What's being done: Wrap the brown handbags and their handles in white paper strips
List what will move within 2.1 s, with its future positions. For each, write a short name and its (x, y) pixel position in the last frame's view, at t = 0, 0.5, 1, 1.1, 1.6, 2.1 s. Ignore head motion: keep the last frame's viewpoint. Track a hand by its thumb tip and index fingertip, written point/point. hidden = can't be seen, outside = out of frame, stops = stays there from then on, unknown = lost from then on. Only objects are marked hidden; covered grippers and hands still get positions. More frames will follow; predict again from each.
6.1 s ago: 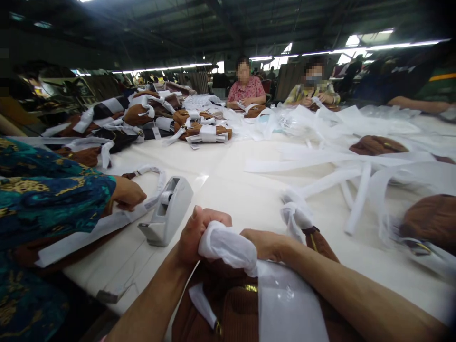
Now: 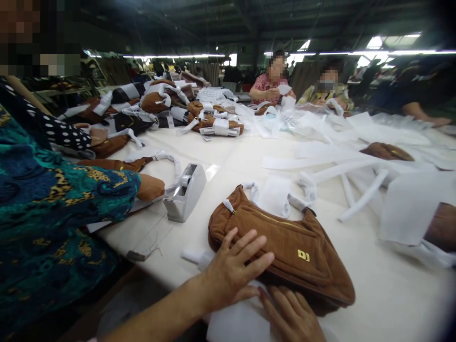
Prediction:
brown corduroy handbag: (281, 249) (282, 251) (275, 248) (276, 251) (265, 244) (267, 239)
long paper-wrapped strap: (203, 259) (285, 241) (333, 230) (333, 230) (333, 230) hidden
left hand: (261, 297)/(269, 263) (247, 258)/(264, 243) (263, 243)/(261, 228) (268, 244)/(264, 223) (259, 243)/(263, 237) (258, 244)/(263, 237)

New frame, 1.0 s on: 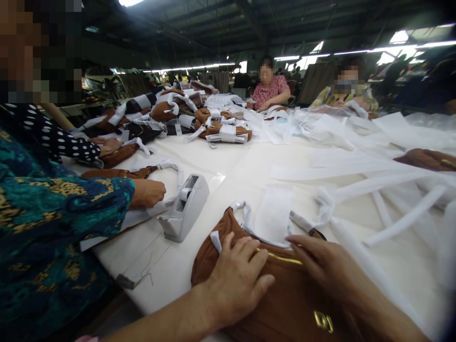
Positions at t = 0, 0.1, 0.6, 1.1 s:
brown corduroy handbag: (289, 294) (290, 295) (275, 278) (279, 274)
left hand: (272, 291)/(270, 264) (279, 291)/(274, 256) (267, 282)/(273, 273) (266, 282)/(272, 274)

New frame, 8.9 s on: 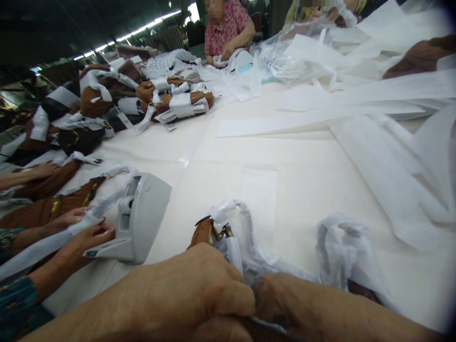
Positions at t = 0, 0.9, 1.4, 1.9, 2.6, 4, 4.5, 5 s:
brown corduroy handbag: (264, 332) (250, 315) (259, 323) (261, 320) (251, 329) (259, 316) (260, 301) (263, 290)
left hand: outside/(240, 336) outside/(222, 309) (247, 338)/(227, 305) (247, 309)/(231, 291) (247, 308)/(245, 287) (246, 248)/(241, 250) (246, 245)/(246, 239) (276, 237)/(268, 232)
right hand: (260, 326)/outside (243, 286)/(248, 287) (252, 302)/(242, 307) (281, 223)/(276, 224) (294, 289)/(290, 297) (295, 230)/(294, 227) unknown

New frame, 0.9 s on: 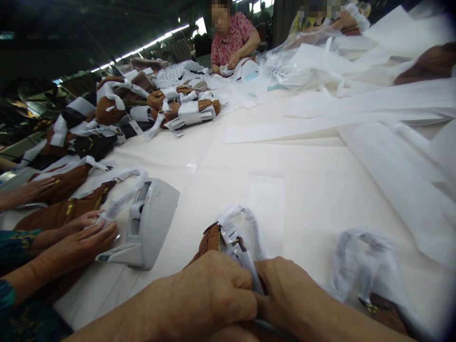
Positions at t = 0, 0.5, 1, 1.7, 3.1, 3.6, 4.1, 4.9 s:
brown corduroy handbag: (264, 332) (275, 341) (275, 338) outside (273, 334) (273, 317) (276, 305) (280, 290)
left hand: outside/(235, 323) outside/(240, 320) (260, 325)/(243, 304) (261, 324)/(258, 301) (257, 259)/(251, 260) (257, 256)/(256, 249) (289, 248)/(280, 242) (313, 216)/(319, 184)
right hand: (255, 299)/(260, 301) (265, 318)/(255, 323) (293, 233)/(287, 233) (310, 305)/(305, 314) (311, 242)/(308, 239) unknown

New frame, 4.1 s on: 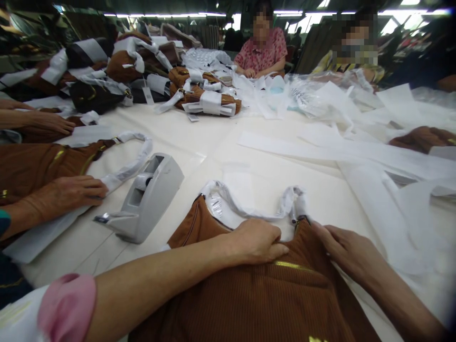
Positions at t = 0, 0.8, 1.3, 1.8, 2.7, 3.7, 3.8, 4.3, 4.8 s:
brown corduroy handbag: (264, 299) (270, 288) (269, 285) (269, 287) (256, 297) (259, 299) (260, 299) (262, 298) outside
left hand: (289, 253)/(278, 247) (318, 231)/(330, 205) (315, 227)/(310, 226) (304, 227)/(303, 227) (230, 235)/(232, 236) (226, 221)/(223, 220) (228, 223)/(225, 222) (217, 207)/(219, 208) (201, 275)/(187, 232)
right hand: (314, 231)/(319, 244) (329, 222)/(316, 221) (327, 220)/(316, 224) (317, 220)/(299, 220) (283, 245)/(284, 244) (251, 250)/(249, 257) (250, 250)/(249, 257) (249, 251)/(247, 257) (263, 256)/(273, 265)

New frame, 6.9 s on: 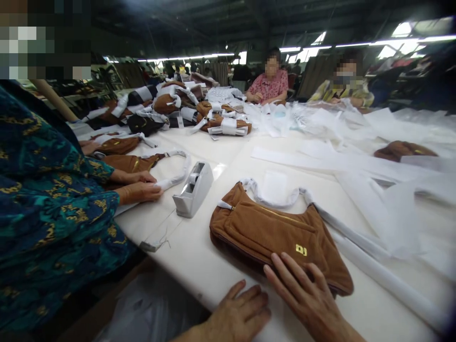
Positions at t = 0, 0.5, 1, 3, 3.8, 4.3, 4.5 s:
long paper-wrapped strap: (392, 280) (392, 280) (392, 280) (285, 330) (244, 296) (252, 304) (249, 299)
left hand: (261, 332)/(269, 319) (261, 322)/(265, 315) unknown
right hand: (293, 290)/(268, 273) (284, 273)/(268, 258) (348, 302)/(346, 279) unknown

